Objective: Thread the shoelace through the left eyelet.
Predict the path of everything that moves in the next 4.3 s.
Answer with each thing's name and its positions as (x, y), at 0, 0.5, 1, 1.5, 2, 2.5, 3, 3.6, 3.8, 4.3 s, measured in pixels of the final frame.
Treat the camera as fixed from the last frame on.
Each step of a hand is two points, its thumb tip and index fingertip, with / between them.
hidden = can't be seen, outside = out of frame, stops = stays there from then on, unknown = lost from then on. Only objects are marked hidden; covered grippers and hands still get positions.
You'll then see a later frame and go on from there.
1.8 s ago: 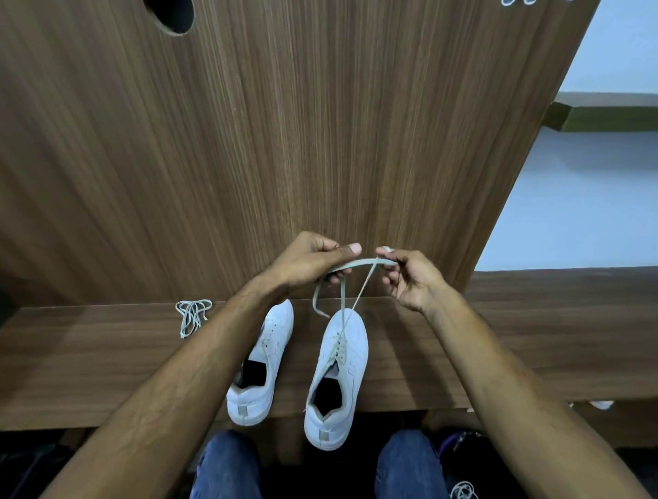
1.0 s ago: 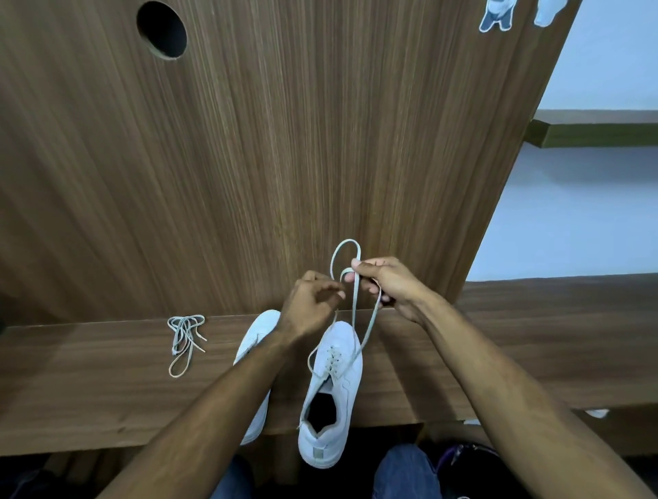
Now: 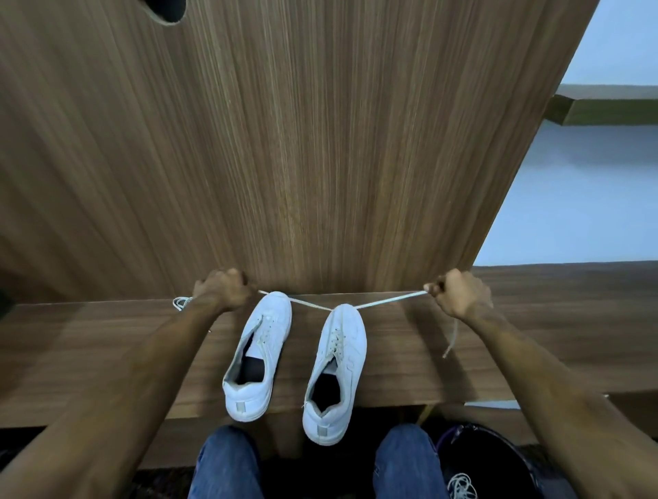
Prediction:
white sneaker (right foot): (336, 374) (336, 374) (334, 370) (345, 366) stops
white shoelace: (347, 308) (339, 342) (337, 346) (340, 352) (347, 338) (352, 333) (349, 347) (353, 319) (358, 317) (350, 333)
left hand: (254, 282)/(246, 287) (317, 349)/(319, 334) (324, 349)/(326, 352) (278, 340)/(284, 346) (318, 307)/(315, 309) (335, 297)/(342, 306) (321, 321)/(333, 331) (373, 335)/(367, 338) (361, 336)/(366, 342) (351, 331)/(355, 345)
right hand: (427, 284)/(436, 289) (376, 354)/(371, 340) (352, 353)/(348, 353) (375, 357)/(379, 366) (364, 307)/(359, 319) (372, 299)/(373, 309) (376, 317)/(376, 326) (359, 287)/(357, 290) (366, 288)/(363, 286) (358, 341)/(351, 331)

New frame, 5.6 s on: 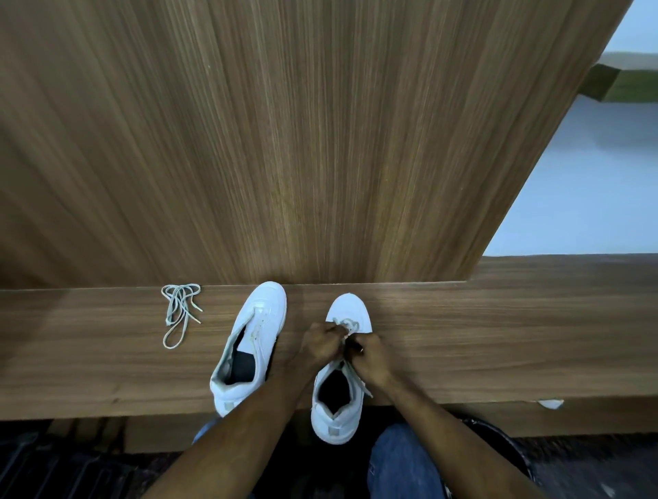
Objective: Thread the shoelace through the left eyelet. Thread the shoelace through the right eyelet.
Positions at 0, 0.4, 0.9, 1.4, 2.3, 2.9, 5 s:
white sneaker (left foot): (249, 348) (249, 348) (249, 348) (249, 348) hidden hidden (229, 335)
white shoelace: (347, 334) (347, 344) (343, 341) (345, 344) (343, 347) (341, 351) (341, 323)
white shoelace: (180, 310) (180, 310) (180, 310) (180, 310) (180, 310) (180, 310) (200, 318)
left hand: (344, 328)/(348, 341) (341, 352)/(337, 346) (342, 349)/(337, 349) (335, 346)/(326, 336) (326, 340)/(316, 349) (331, 359)/(321, 366) (205, 341)/(199, 346)
right hand: (346, 345)/(340, 350) (350, 353)/(343, 352) (346, 349)/(337, 350) (348, 356)/(340, 351) (361, 344)/(355, 350) (365, 361)/(366, 353) (241, 361)/(239, 334)

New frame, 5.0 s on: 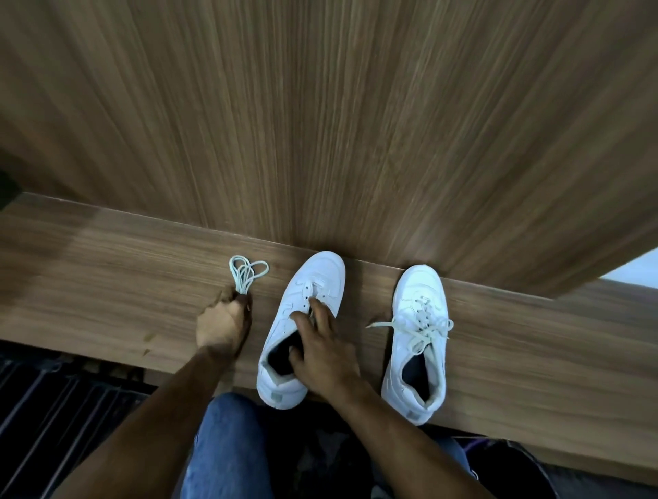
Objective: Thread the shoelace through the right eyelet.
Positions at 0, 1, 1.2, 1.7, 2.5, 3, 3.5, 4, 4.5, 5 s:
white sneaker (left foot): (299, 327) (321, 379) (321, 379) (321, 379) (318, 360) (315, 378) stops
white shoelace: (245, 276) (405, 260) (394, 318) (398, 371) (364, 383) (355, 380) (355, 376) (355, 382) (353, 379) (359, 356)
left hand: (250, 306)/(241, 308) (397, 229)/(408, 214) (381, 259)/(385, 240) (376, 266)/(380, 268) (309, 341)/(320, 320) (320, 334)/(322, 318) (321, 327)/(326, 319) (305, 309)/(308, 313) (312, 339)/(304, 338) (305, 325)/(312, 325)
right hand: (294, 346)/(294, 313) (399, 258)/(398, 244) (399, 285)/(404, 266) (414, 279)/(413, 292) (358, 326)/(352, 332) (343, 320)/(339, 321) (341, 320)/(338, 325) (334, 316)/(328, 299) (325, 324)/(323, 324) (320, 321)/(322, 326)

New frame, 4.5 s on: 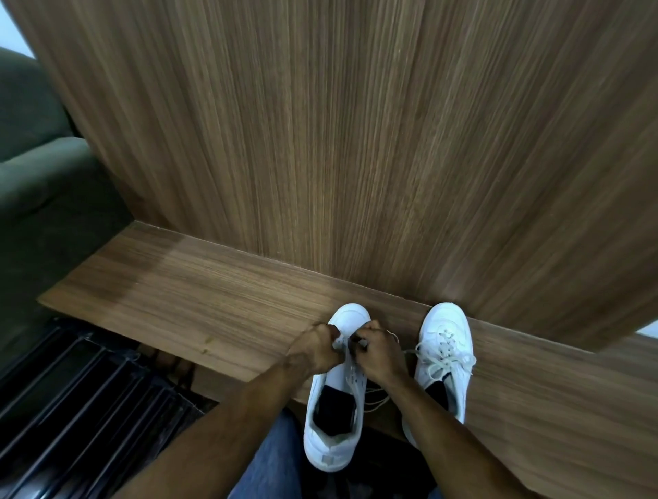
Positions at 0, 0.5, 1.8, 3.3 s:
white shoelace: (372, 391) (380, 372) (384, 345) (335, 328)
left hand: (340, 356)/(333, 353) (335, 344)/(341, 345) (332, 340)/(331, 345) (309, 263)/(310, 261)
right hand: (353, 344)/(351, 344) (348, 339)/(349, 345) (347, 345)/(346, 353) (344, 349)/(362, 351)

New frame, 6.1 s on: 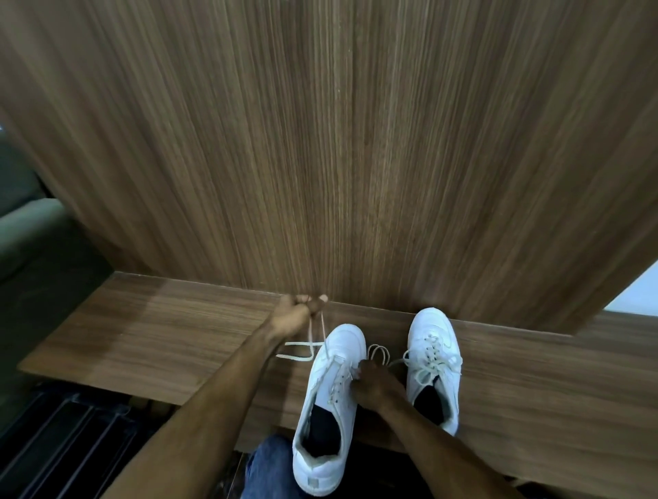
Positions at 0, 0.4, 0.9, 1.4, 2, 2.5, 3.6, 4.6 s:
white shoelace: (323, 345) (323, 329) (349, 279) (373, 331) (354, 298) (326, 330) (322, 339) (318, 340)
left hand: (326, 298)/(320, 310) (316, 254)/(318, 268) (328, 202)/(335, 211) (359, 312)/(362, 310) (305, 329)/(305, 343) (341, 349)/(349, 350) (328, 373)/(327, 379) (318, 372)/(326, 376)
right hand: (354, 381)/(357, 373) (366, 365)/(362, 367) (368, 218)/(359, 214) (353, 272)/(349, 265) (421, 246)/(418, 235) (351, 357)/(343, 340) (347, 363)/(345, 371) (340, 367)/(333, 373)

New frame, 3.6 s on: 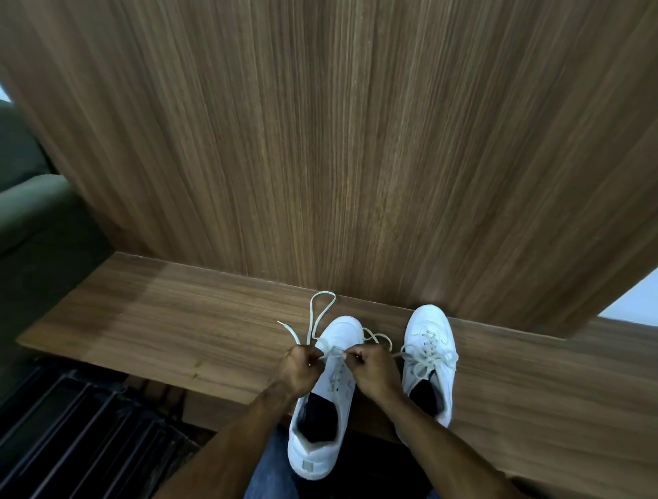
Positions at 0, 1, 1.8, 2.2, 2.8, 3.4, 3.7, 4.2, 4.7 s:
white shoelace: (322, 328) (317, 329) (310, 328) (310, 332) (312, 324) (310, 319) (307, 322) (307, 310) (298, 339)
left hand: (326, 362)/(325, 367) (316, 361)/(324, 365) (266, 291)/(276, 287) (301, 336)/(298, 338) (291, 289)/(298, 289) (312, 360)/(322, 361) (273, 322)/(284, 323) (323, 347)/(320, 335) (333, 317)/(319, 329)
right hand: (345, 353)/(343, 360) (338, 357)/(331, 362) (326, 369)/(342, 376) (329, 368)/(344, 373) (327, 385)/(341, 384) (332, 385)/(342, 385) (336, 384)/(345, 388) (339, 382)/(346, 386) (334, 377)/(340, 377)

